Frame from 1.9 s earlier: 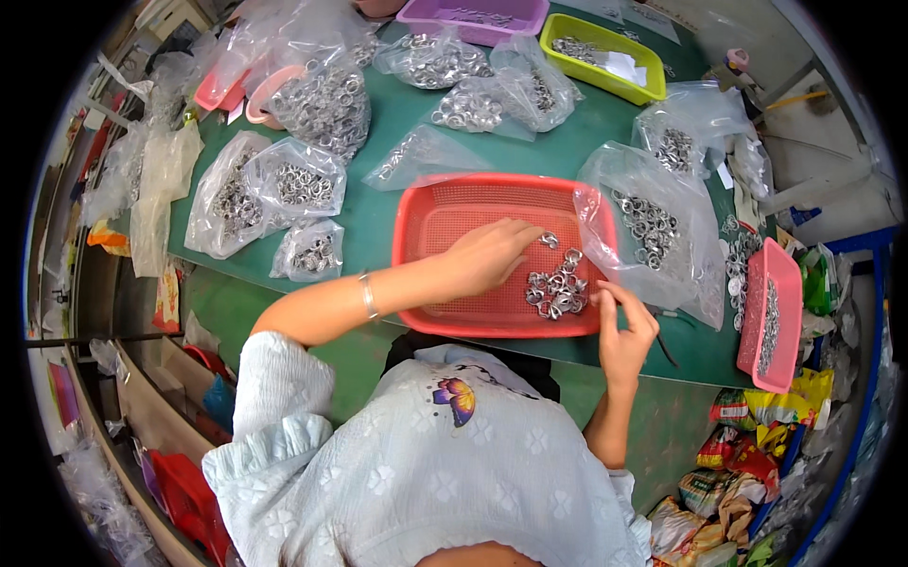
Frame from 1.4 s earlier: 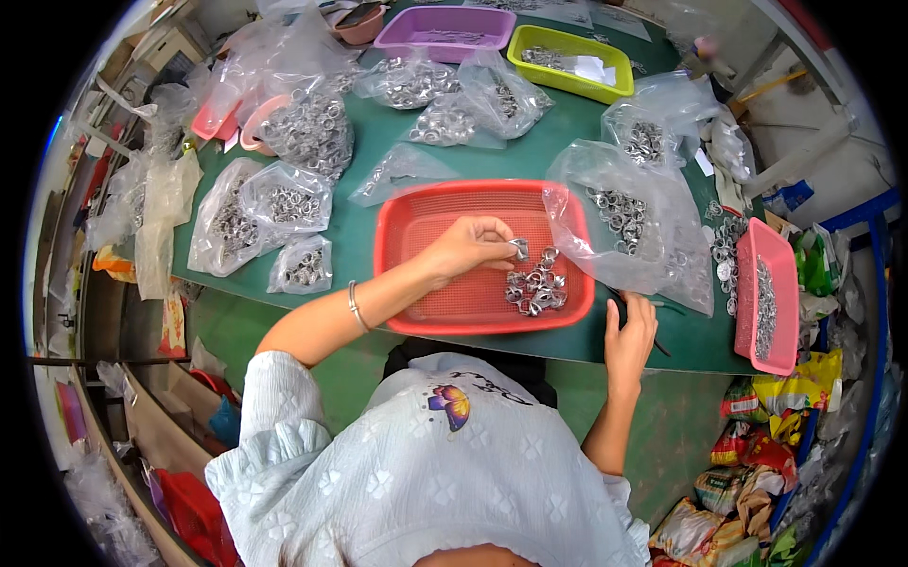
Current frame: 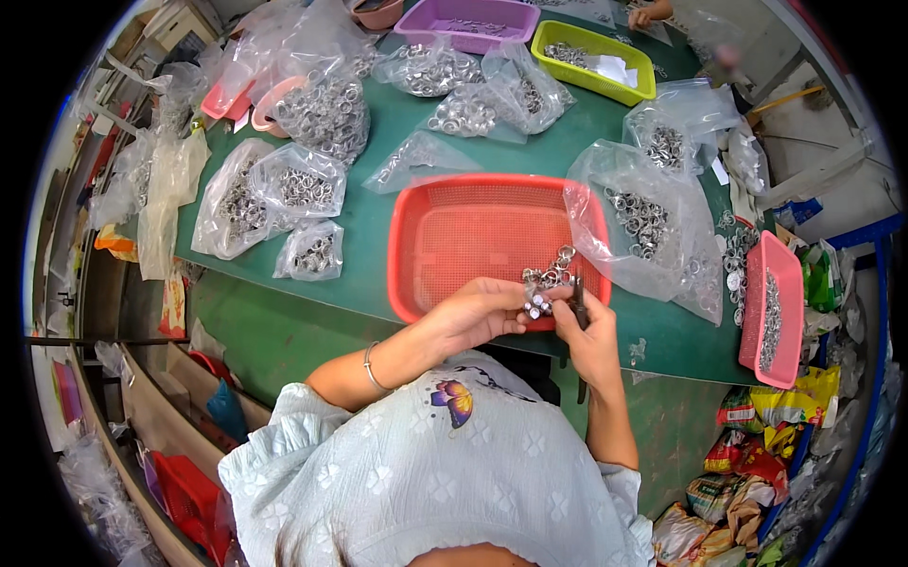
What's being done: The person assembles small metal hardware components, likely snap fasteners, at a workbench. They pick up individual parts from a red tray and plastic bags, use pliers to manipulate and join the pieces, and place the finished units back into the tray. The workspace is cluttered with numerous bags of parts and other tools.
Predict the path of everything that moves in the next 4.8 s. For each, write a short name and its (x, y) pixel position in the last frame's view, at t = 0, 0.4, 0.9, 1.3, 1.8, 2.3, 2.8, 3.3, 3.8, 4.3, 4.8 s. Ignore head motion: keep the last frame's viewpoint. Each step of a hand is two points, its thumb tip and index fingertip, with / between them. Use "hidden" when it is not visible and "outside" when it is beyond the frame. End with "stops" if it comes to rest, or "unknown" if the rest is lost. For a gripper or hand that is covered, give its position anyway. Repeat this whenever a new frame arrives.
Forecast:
dark pliers with green handle: (580, 318) (568, 309) (567, 306) (566, 302) (524, 308) (513, 312) (508, 309) (503, 309) (515, 300) (636, 320) (643, 321)
silver ring with white flower: (538, 305) (524, 291) (532, 300) (532, 293) (512, 291) (514, 303) (502, 306) (499, 306) (488, 282) (483, 255) (517, 266)
left hand: (522, 295)/(535, 299) (523, 296)/(532, 277) (515, 309)/(532, 287) (519, 308)/(529, 283) (499, 306)/(511, 279) (502, 315)/(510, 291) (493, 322)/(501, 296) (487, 319)/(497, 292) (477, 293)/(484, 264) (480, 269)/(485, 242) (513, 285)/(518, 254)
right hand: (552, 306)/(553, 298) (540, 298)/(536, 291) (539, 297)/(537, 295) (539, 293)/(536, 285) (523, 313)/(533, 294) (517, 306)/(513, 282) (527, 306)/(519, 280) (517, 306)/(527, 306) (534, 304)/(545, 301) (623, 325)/(642, 306) (591, 309)/(592, 299)

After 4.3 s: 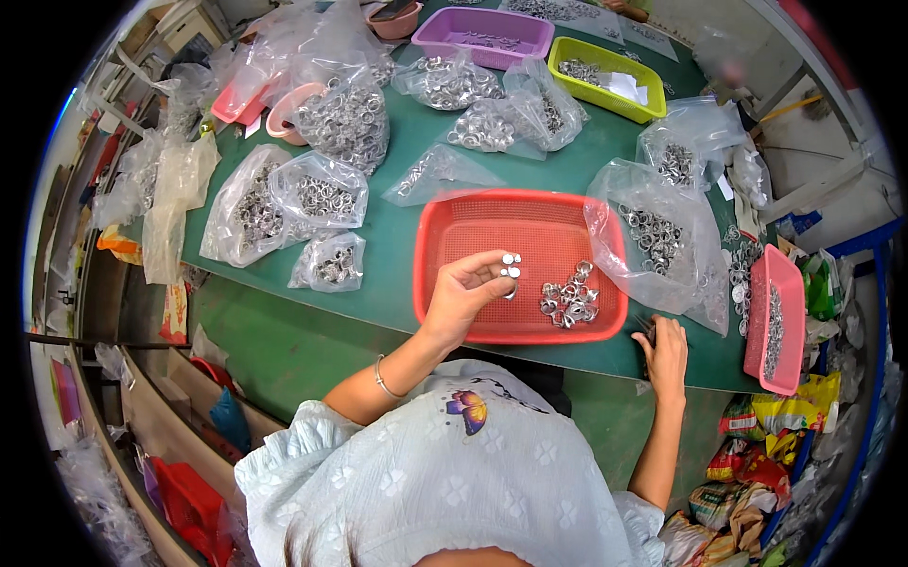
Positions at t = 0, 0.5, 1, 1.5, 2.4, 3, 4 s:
silver ring with white flower: (509, 269) (542, 280) (555, 299) (554, 304) (544, 308) (544, 313) (540, 324)
left hand: (507, 283)/(511, 257) (538, 298)/(543, 268) (545, 312)/(562, 283) (529, 308)/(551, 286) (523, 320)/(520, 307) (533, 322)/(523, 309) (522, 312)/(532, 311)
right hand: (635, 337)/(654, 319) (609, 322)/(610, 312) (565, 310)/(558, 300) (559, 305)/(556, 294) (554, 302)/(548, 294) (549, 312)/(547, 303) (557, 328)/(549, 311)

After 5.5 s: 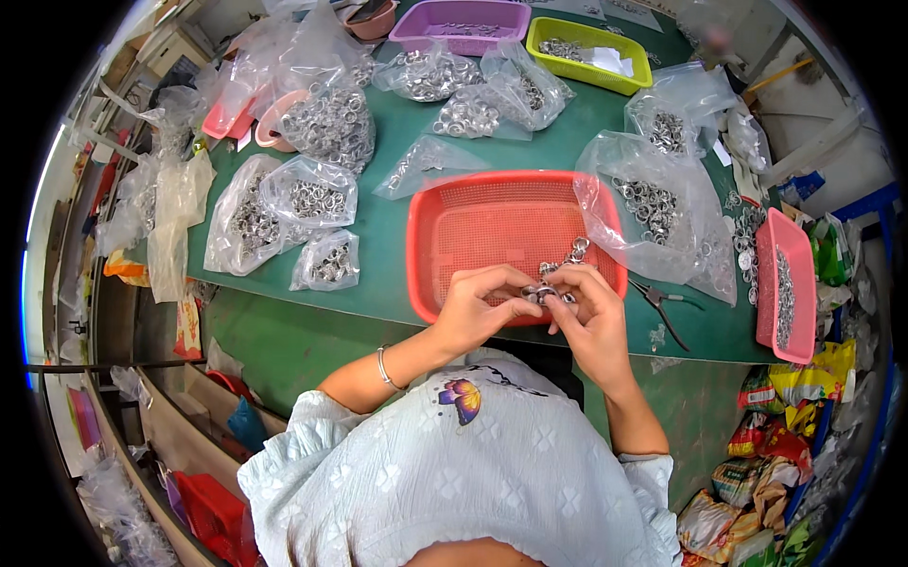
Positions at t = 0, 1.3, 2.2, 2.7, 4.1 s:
silver ring with white flower: (541, 295) (534, 289) (530, 291) (531, 295) (656, 117)
left hand: (530, 301)/(533, 287) (523, 285)/(531, 272) (519, 286)/(527, 281) (525, 299)/(538, 280) (650, 127)/(655, 116)
right hand: (549, 298)/(547, 282) (551, 289)/(544, 281) (544, 291)/(555, 305) (543, 289)/(552, 307) (574, 284)/(570, 276)

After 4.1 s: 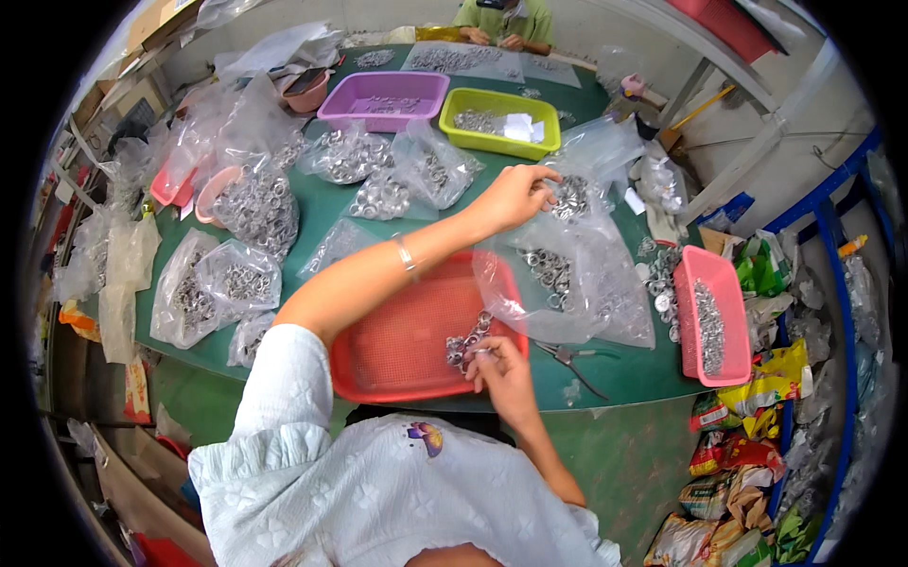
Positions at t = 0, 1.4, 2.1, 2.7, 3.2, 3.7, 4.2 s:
small silver ring: hidden (345, 329) (303, 152) hidden hidden hidden hidden
wide silver ring: hidden hidden hidden hidden (447, 338) (407, 322) (430, 339)
left hand: (547, 195)/(554, 183) (337, 322)/(344, 321) (312, 160)/(311, 153) (463, 353)/(480, 312) (436, 337)/(443, 330) (404, 320)/(426, 311) (425, 330)/(450, 334)
right hand: (479, 355)/(475, 348) (453, 360)/(447, 355) (452, 361)/(445, 355) (537, 358)/(542, 344) (530, 357)/(534, 345) (527, 353)/(526, 346) (456, 361)/(459, 335)

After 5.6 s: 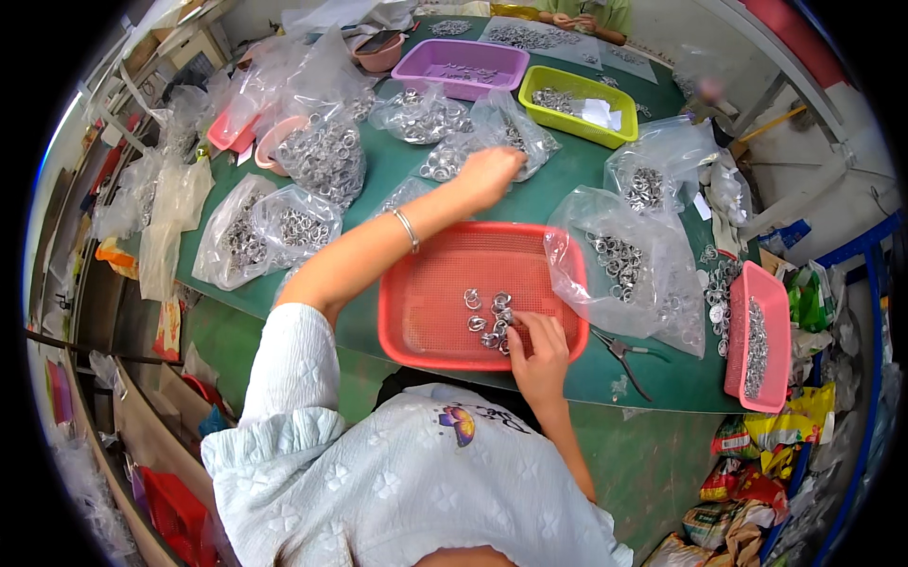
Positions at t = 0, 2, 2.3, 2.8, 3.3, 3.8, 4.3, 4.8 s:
silver ring with oval face: hidden (450, 150) (454, 162) (501, 200) (720, 257) hidden hidden hidden
left hand: (513, 178)/(519, 165) (449, 151)/(447, 152) (452, 157)/(454, 163) (491, 190)/(499, 191) (493, 317)/(512, 292) (481, 329)/(502, 296) (543, 348)/(561, 335) (534, 326)/(547, 313)
right hand: (514, 331)/(520, 315) (502, 330)/(503, 322) (505, 263)/(504, 254) (496, 218)/(498, 204) (713, 257)/(721, 258) (703, 213)/(705, 208) (523, 516)/(488, 501) (599, 349)/(597, 327)

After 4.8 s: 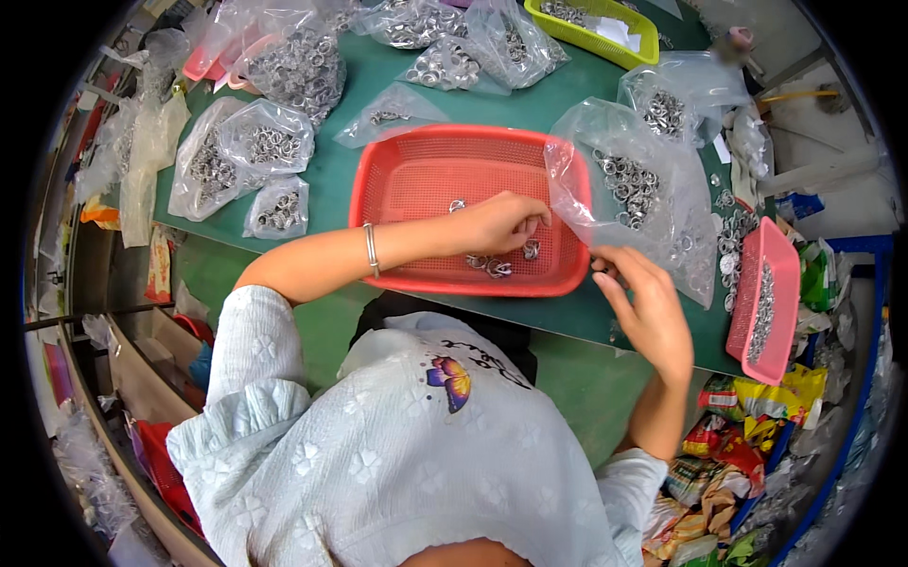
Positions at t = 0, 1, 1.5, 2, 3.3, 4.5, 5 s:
dark pliers with green handle: (628, 295) (628, 295) (628, 295) (628, 295) (628, 295) (623, 286) (609, 332)
silver ring with white flower: hidden (555, 244) (549, 247) (534, 240) (542, 250) (510, 230) (526, 246)
left hand: (525, 247)/(540, 233) (538, 254)/(546, 234) (531, 257)/(537, 237) (521, 251)/(525, 230) (528, 262)/(533, 248) (504, 236)/(505, 234) (520, 263)/(531, 235)
right hand: (599, 280)/(598, 254) (548, 254)/(555, 221) (543, 262)/(546, 231) (534, 262)/(540, 233) (545, 265)/(560, 233) (626, 302)/(637, 277) (586, 324)/(605, 292)

